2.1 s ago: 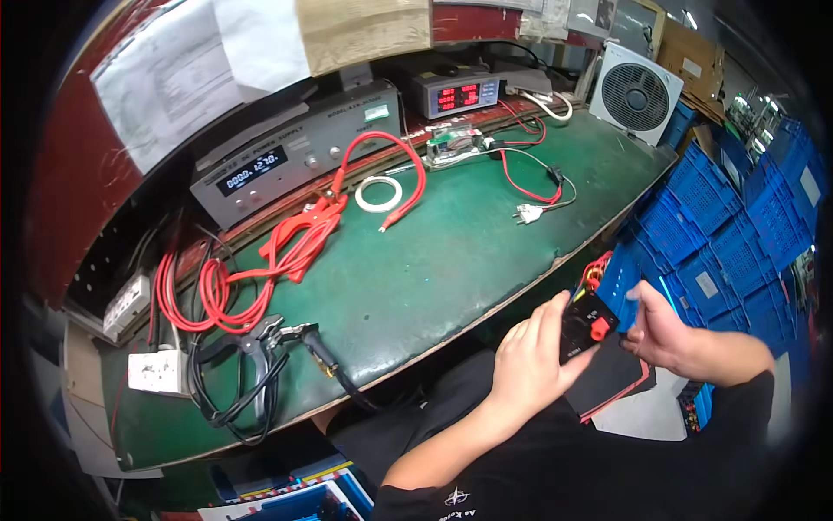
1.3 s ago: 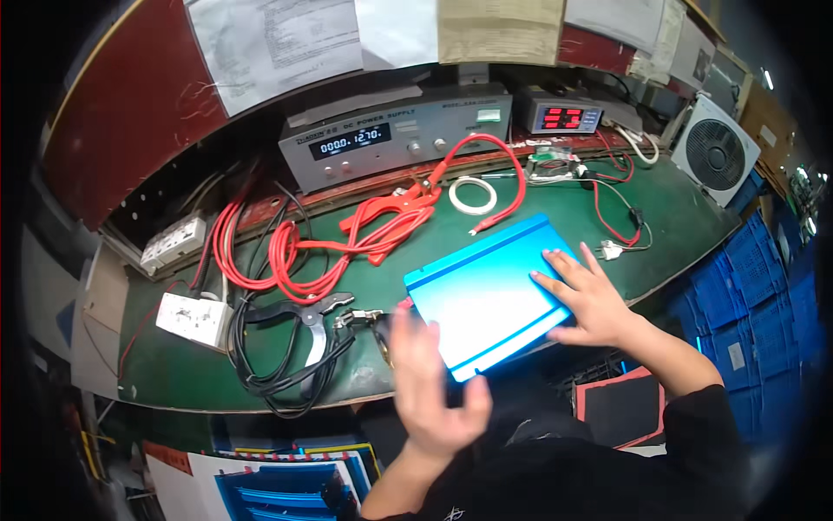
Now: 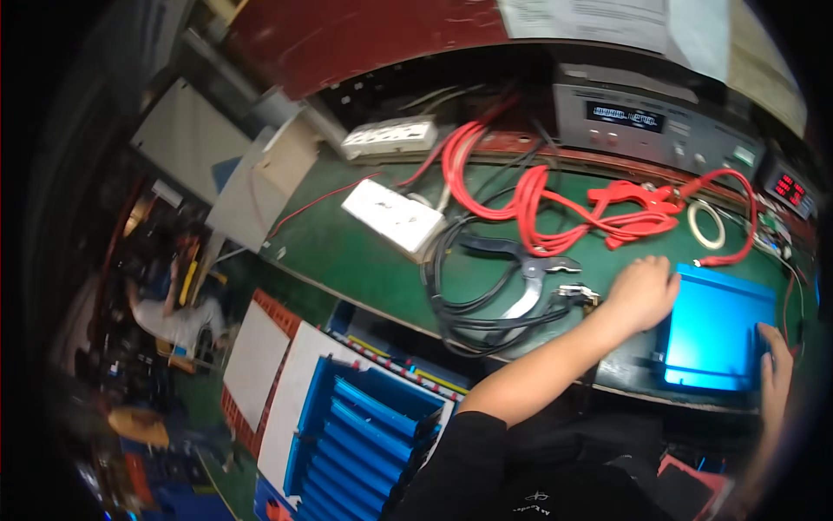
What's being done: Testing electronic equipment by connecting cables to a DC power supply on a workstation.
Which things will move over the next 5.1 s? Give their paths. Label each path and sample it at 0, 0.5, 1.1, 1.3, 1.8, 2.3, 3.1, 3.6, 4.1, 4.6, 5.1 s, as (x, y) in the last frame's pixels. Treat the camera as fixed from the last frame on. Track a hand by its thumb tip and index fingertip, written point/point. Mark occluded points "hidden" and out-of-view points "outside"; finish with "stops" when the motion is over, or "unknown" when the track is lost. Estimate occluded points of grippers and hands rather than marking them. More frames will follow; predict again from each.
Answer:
short red double cable: (748, 189) (748, 189) (740, 187) (743, 198) (742, 198) (742, 193) (740, 189) (741, 174) (731, 171) (764, 196) (770, 217)
left hand: (673, 278)/(658, 275) (674, 284)/(664, 285) (659, 275)/(645, 284) (657, 272)/(643, 282) (657, 277)/(644, 289) (662, 280)/(652, 284) (652, 270)/(646, 271) (662, 272)/(659, 257) (685, 276)/(676, 221) (670, 257)/(666, 261) (666, 254)/(663, 276)
right hand: (767, 355)/(767, 333) (740, 230)/(743, 230) (721, 237)/(726, 238) (719, 244)/(725, 245) (716, 241)/(722, 242) (718, 239)/(723, 239) (718, 236)/(720, 242) (729, 220)/(726, 230) (737, 201)/(723, 215) (702, 233)/(696, 243) (675, 263)/(679, 261)

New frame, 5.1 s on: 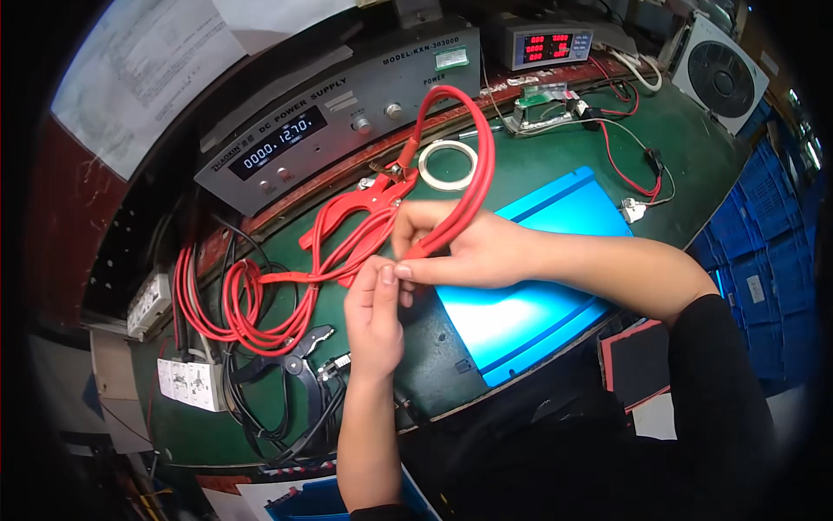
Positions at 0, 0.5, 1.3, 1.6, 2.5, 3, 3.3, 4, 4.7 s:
short red double cable: (482, 133) (404, 157) (396, 179) (392, 172) (404, 170) (406, 172) (404, 171) (382, 165) (384, 161)
left hand: (390, 264)/(410, 282) (352, 261)/(358, 254) (382, 268)/(382, 259) (412, 282)/(396, 239) (418, 294)/(409, 265) (413, 285)/(409, 249) (415, 295)/(406, 253) (401, 303)/(386, 302) (390, 312)/(375, 308)
right hand: (402, 273)/(411, 260) (415, 265)/(419, 258) (416, 295)/(418, 278) (420, 299)/(427, 279) (421, 295)/(421, 283) (419, 289)/(419, 273) (418, 290)/(420, 279) (409, 293)/(407, 272) (409, 286)/(415, 271)

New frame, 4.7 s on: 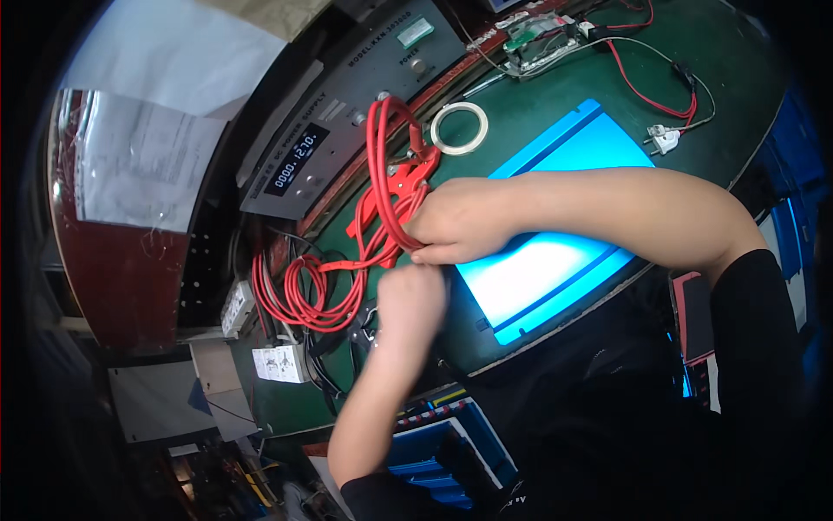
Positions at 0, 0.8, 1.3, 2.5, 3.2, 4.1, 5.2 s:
short red double cable: (376, 154) (376, 159) (380, 156) (386, 152) (387, 151) (394, 140) (405, 148)
left hand: (432, 278)/(420, 276) (439, 264)/(426, 271) (445, 266)/(440, 264) (439, 261)/(423, 274) (436, 264)/(425, 269) (432, 272)/(425, 273) (474, 394)/(477, 392)

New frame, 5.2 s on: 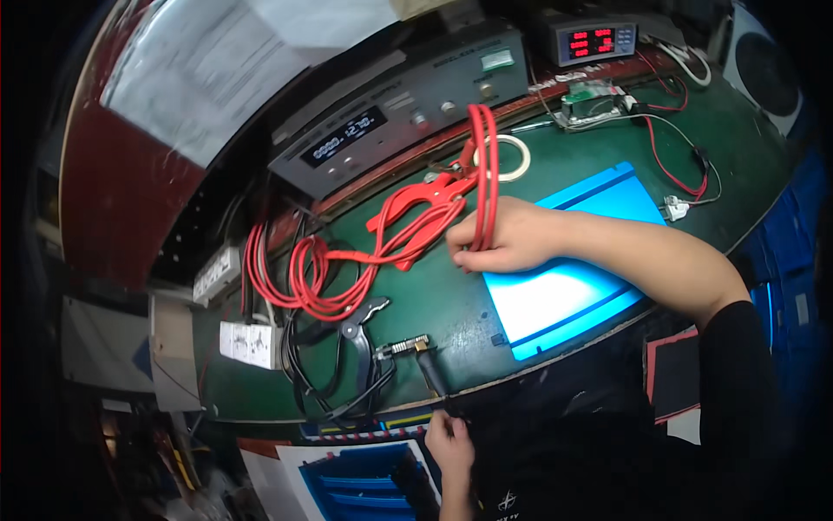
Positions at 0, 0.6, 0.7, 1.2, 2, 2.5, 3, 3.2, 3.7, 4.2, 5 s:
blue metal power inverter: (573, 270) (573, 270) (573, 270) (573, 270) (573, 270) (573, 270) (573, 270) (573, 270) (573, 270) (583, 256) (574, 260)
short black double cable: (440, 397) (456, 445) (450, 441) (475, 428) (516, 484) (522, 482) (526, 467) (526, 454) (465, 434) stops
left hand: (457, 417)/(457, 416) (519, 449)/(523, 440) (510, 434)/(511, 431) (507, 343)/(490, 332) (504, 332)/(501, 332) (503, 336)/(496, 333) (495, 331)/(494, 328) (499, 335)/(497, 330) stops
right hand: (462, 263)/(468, 259) (563, 415)/(549, 360) (561, 454)/(544, 407) (529, 350)/(531, 335) (551, 399)/(558, 353) (547, 392)/(548, 353) (537, 382)/(535, 345) (527, 355)/(521, 318) (614, 241)/(597, 204) (645, 197)/(633, 163) (641, 198)/(637, 163)

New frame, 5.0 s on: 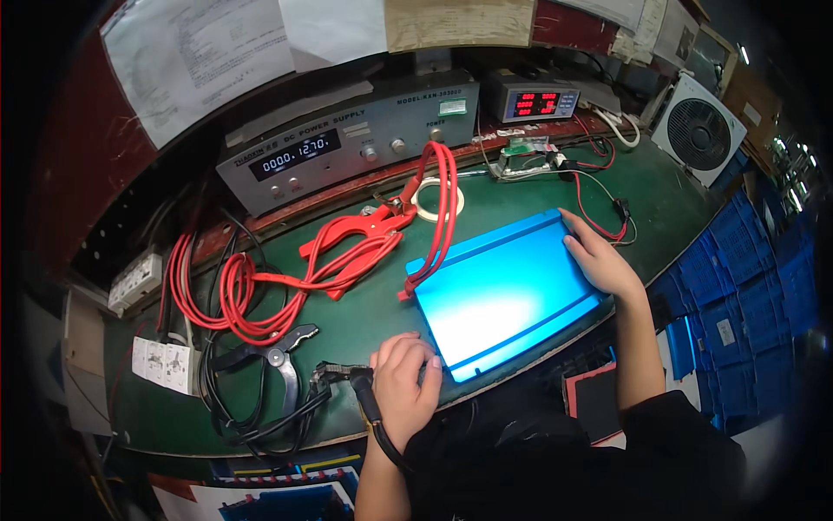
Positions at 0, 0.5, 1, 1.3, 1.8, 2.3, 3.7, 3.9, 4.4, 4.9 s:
blue metal power inverter: (504, 294) (507, 295) (504, 298) (498, 295) (533, 282) (521, 288) (510, 285) stops
short black double cable: (401, 462) (401, 462) (401, 462) (401, 462) (401, 462) (401, 462) (435, 480) outside (437, 473) (439, 483)
left hand: (437, 360)/(434, 359) (437, 361)/(435, 358) (437, 362)/(433, 361) (421, 364)/(414, 366) (382, 362)/(362, 347) (393, 362)/(382, 353) (435, 358)/(432, 358) (434, 358)/(431, 357) (426, 357)/(424, 357) (425, 356)/(424, 357)
right hand: (569, 240)/(566, 211) (570, 240)/(566, 211) (570, 244)/(567, 214) (565, 248)/(559, 218) (598, 267)/(597, 219) (590, 266)/(592, 217) (481, 438)/(492, 423) (502, 428)/(499, 420) (443, 341)/(452, 340) (446, 352)/(465, 350)

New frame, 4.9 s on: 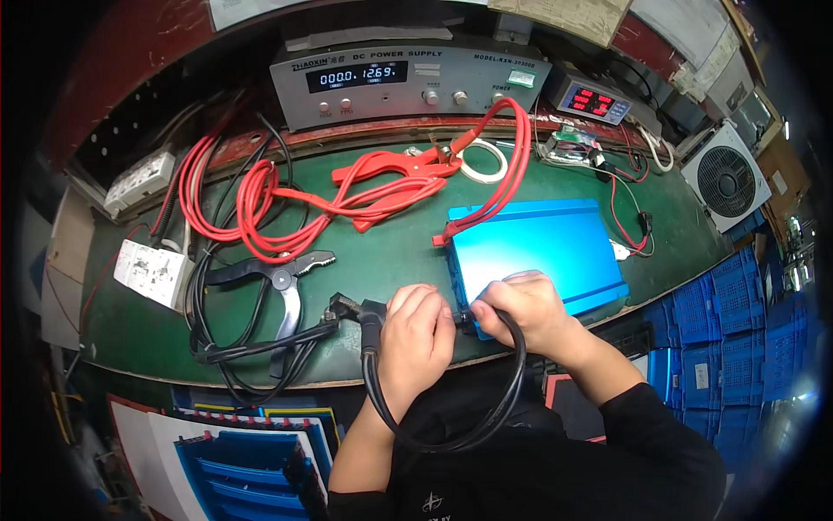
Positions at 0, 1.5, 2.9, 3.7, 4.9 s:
short black double cable: (456, 445) (445, 453) (440, 447) (444, 445) (434, 448)
left hand: (445, 309)/(443, 310) (451, 321)/(445, 317) (448, 327)/(453, 302) (432, 344)/(433, 338) (426, 336)/(419, 338)
right hand: (473, 307)/(493, 309) (463, 301)/(482, 307) (459, 306)/(470, 305) (456, 308)/(467, 306) (455, 316)/(470, 310)

